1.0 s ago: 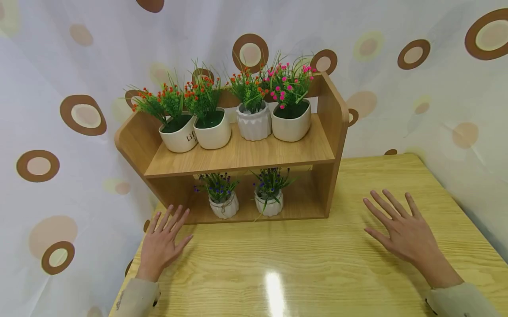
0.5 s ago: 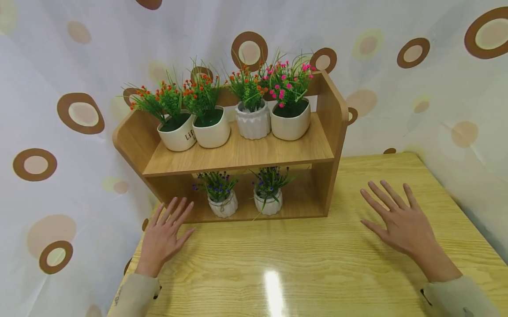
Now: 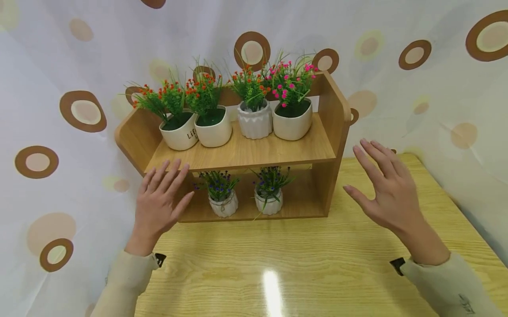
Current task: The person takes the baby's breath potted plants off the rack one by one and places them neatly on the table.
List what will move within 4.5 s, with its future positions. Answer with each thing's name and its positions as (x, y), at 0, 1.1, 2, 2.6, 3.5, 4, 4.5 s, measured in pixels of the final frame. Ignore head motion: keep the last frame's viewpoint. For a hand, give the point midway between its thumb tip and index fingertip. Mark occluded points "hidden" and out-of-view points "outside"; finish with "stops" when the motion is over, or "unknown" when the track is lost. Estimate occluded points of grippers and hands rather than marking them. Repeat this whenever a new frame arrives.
pink-flowered plant in smooth white pot: (292, 106) (292, 107) (292, 109) (286, 110) (292, 133) (305, 147) (336, 158)
left hand: (198, 178) (138, 125) stops
right hand: (351, 168) (300, 108) (299, 111) (294, 113) (301, 137) (315, 151) (341, 164)

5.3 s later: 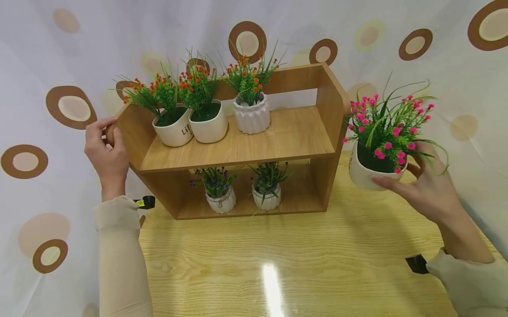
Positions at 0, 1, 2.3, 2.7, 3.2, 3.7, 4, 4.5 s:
pink-flowered plant in smooth white pot: (381, 148) (361, 157) (350, 173) stops
right hand: (382, 158) (362, 162) (350, 175) (350, 178) (348, 177) (374, 161) (378, 139) (284, 113)

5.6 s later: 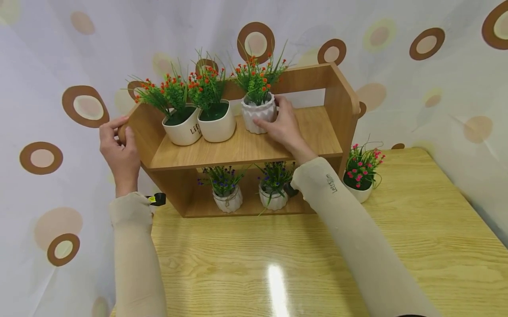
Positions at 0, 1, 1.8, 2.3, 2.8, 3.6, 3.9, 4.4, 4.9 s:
orange-flowered plant in ribbed white pot: (258, 99) (264, 103) (275, 110) (289, 123) (317, 141) (398, 158) (418, 149) (429, 148) (415, 164)
right hand: (269, 110) (275, 115) (285, 124) (299, 136) (320, 160) (402, 170) (417, 161) (428, 161) (417, 176)

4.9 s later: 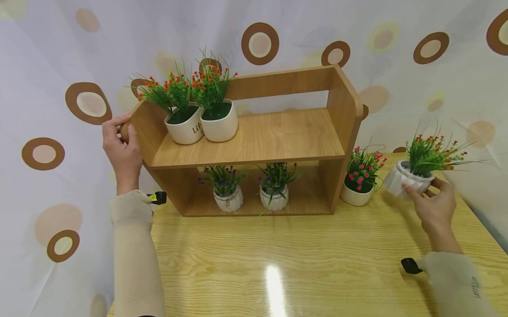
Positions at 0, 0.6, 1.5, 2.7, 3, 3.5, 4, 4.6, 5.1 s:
orange-flowered plant in ribbed white pot: (418, 168) (410, 177) (406, 179) stops
right hand: (418, 180) (412, 186) (409, 186) (435, 160) (392, 138) (256, 116) (231, 113) (229, 115) (232, 120)

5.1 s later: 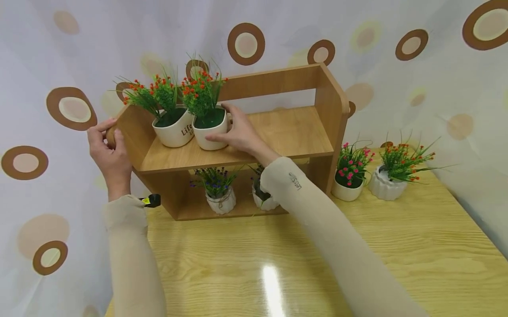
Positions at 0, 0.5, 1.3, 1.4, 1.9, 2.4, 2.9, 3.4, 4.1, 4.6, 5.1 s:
orange-flowered plant in oval white pot: (208, 115) (214, 126) (266, 159) (276, 163) (313, 187) (342, 198) (356, 202) (361, 206) (359, 212) (360, 215) (361, 215)
right hand: (221, 120) (228, 132) (280, 167) (290, 171) (324, 192) (349, 203) (365, 204) (369, 208) (368, 213) (369, 217) (370, 219)

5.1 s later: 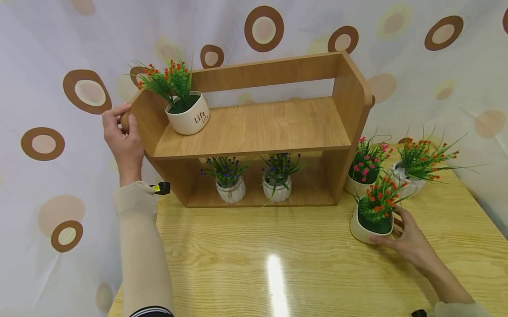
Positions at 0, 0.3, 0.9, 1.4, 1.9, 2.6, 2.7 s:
right hand: (383, 217) (384, 216) (361, 175) (242, 125) (207, 111) (199, 111) (200, 110)

